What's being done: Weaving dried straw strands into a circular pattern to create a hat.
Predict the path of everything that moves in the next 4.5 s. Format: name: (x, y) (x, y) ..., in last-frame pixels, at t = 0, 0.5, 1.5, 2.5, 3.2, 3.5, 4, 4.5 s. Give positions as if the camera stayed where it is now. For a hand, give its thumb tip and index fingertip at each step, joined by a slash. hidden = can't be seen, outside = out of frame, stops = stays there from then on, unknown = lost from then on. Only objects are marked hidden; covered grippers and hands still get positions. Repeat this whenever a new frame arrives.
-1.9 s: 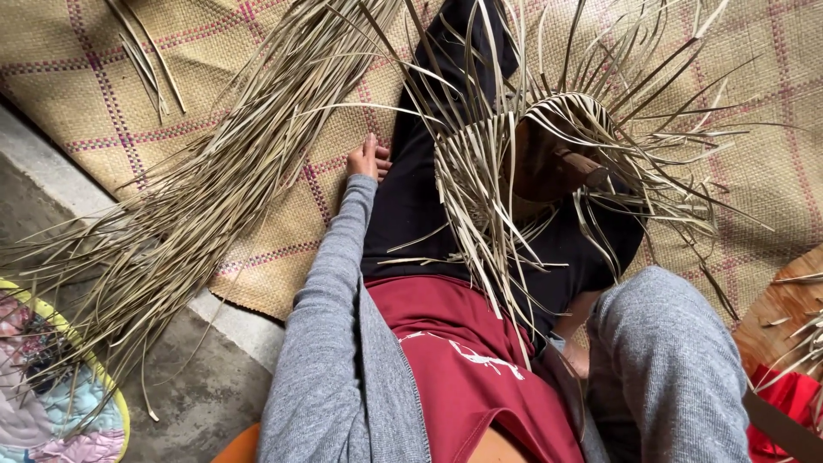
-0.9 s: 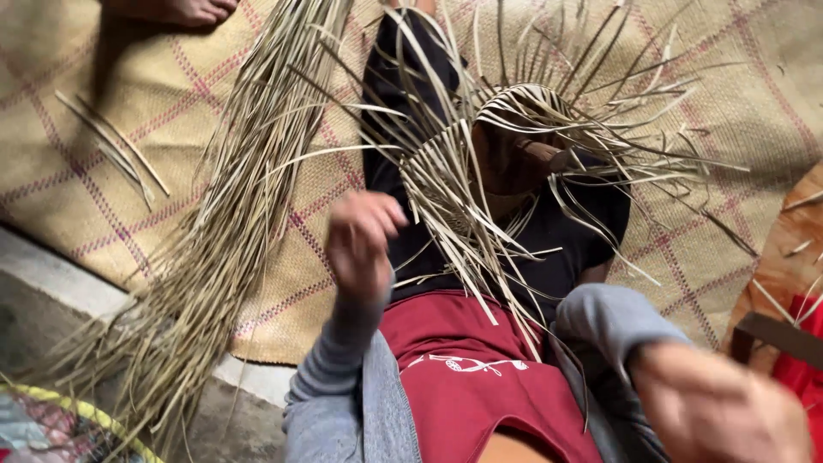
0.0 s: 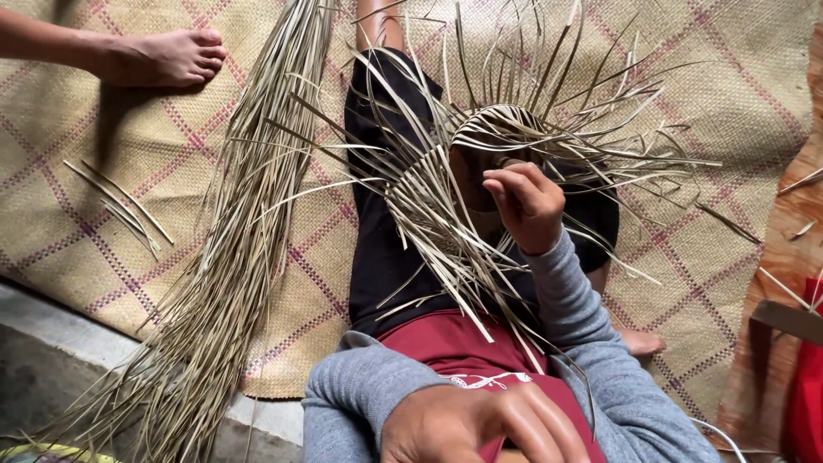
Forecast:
partly woven straw hat: (478, 170) (478, 170) (478, 170) (475, 172) (472, 163) (472, 159) (463, 151) (450, 160)
left hand: outside/(472, 460) (443, 222)/(443, 207) (398, 206)/(383, 209) (447, 160)/(426, 160) (438, 149)/(424, 155) (443, 149)/(427, 154) (430, 128)/(422, 125) (300, 161)/(297, 140)
right hand: (490, 179)/(487, 176) (544, 129)/(544, 117) (537, 196)/(535, 189) (455, 182)/(453, 157) (413, 172)/(418, 168) (363, 204)/(363, 203) (359, 239)/(362, 235) (374, 229)/(370, 227)

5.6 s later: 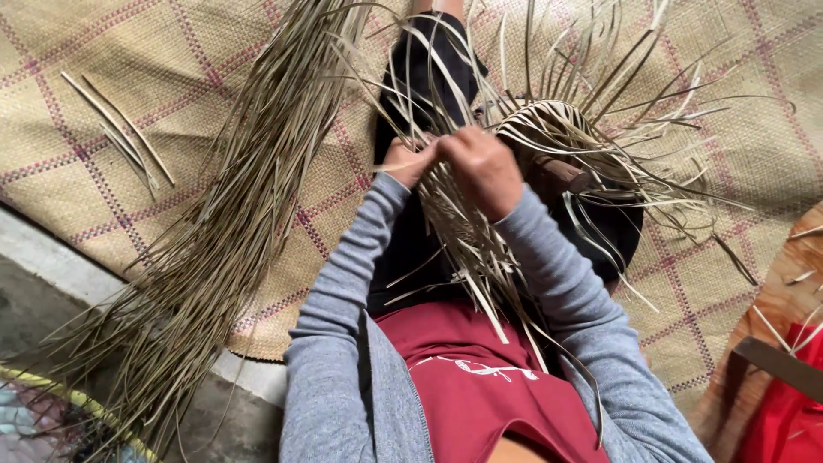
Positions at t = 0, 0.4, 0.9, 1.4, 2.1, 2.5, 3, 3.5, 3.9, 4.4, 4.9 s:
partly woven straw hat: (508, 157) (529, 148) (527, 148) (500, 161) stops
left hand: (446, 144)/(441, 145) (486, 143)/(465, 135) (493, 107)/(485, 101) (424, 177)/(419, 172) (421, 175)/(419, 171) (420, 168)/(424, 156) (412, 168)/(417, 166) (417, 163)/(423, 168) (424, 169)/(425, 167) (423, 170)/(424, 169) (415, 173)/(418, 178)
right hand: (444, 149)/(442, 150) (411, 178)/(414, 180) (410, 192)/(410, 190) (401, 197)/(403, 200) (426, 162)/(435, 154) (424, 158)/(437, 152) (427, 158)/(438, 151) (422, 163)/(427, 158) (426, 179)/(426, 169) (434, 156)/(439, 161) (691, 82)/(726, 77)

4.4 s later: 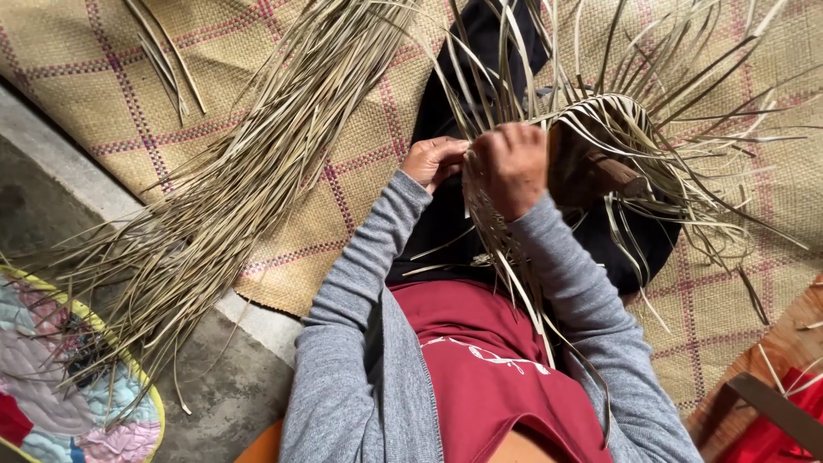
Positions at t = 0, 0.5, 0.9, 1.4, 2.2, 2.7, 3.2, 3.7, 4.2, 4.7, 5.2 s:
right hand: (484, 133)/(488, 140) (774, 108)/(816, 109) (469, 142)/(478, 136) (472, 135)/(484, 133) (448, 131)/(456, 132) (462, 157)/(465, 153) (468, 140)/(465, 144) (472, 135)/(477, 141) (478, 171)/(466, 160) (468, 123)/(472, 121) (487, 155)/(482, 152)

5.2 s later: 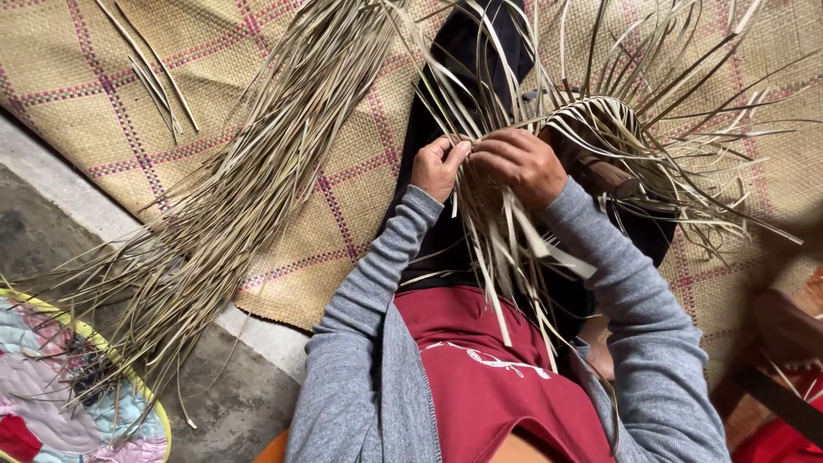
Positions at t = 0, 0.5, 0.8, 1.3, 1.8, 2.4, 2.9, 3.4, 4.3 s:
left hand: (469, 144)/(470, 148) (464, 148)/(464, 139) (472, 143)/(469, 141) (466, 146)/(472, 142) (474, 143)/(470, 139) (483, 141)/(482, 136) (474, 142)/(475, 133) (486, 135)/(485, 131) (475, 115)/(466, 131)
right hand: (483, 155)/(478, 153) (471, 125)/(475, 125) (483, 160)/(481, 157) (473, 109)/(480, 112) (483, 166)/(481, 160) (491, 159)/(489, 154) (484, 118)/(488, 109) (505, 155)/(496, 149) (547, 172)/(564, 162)

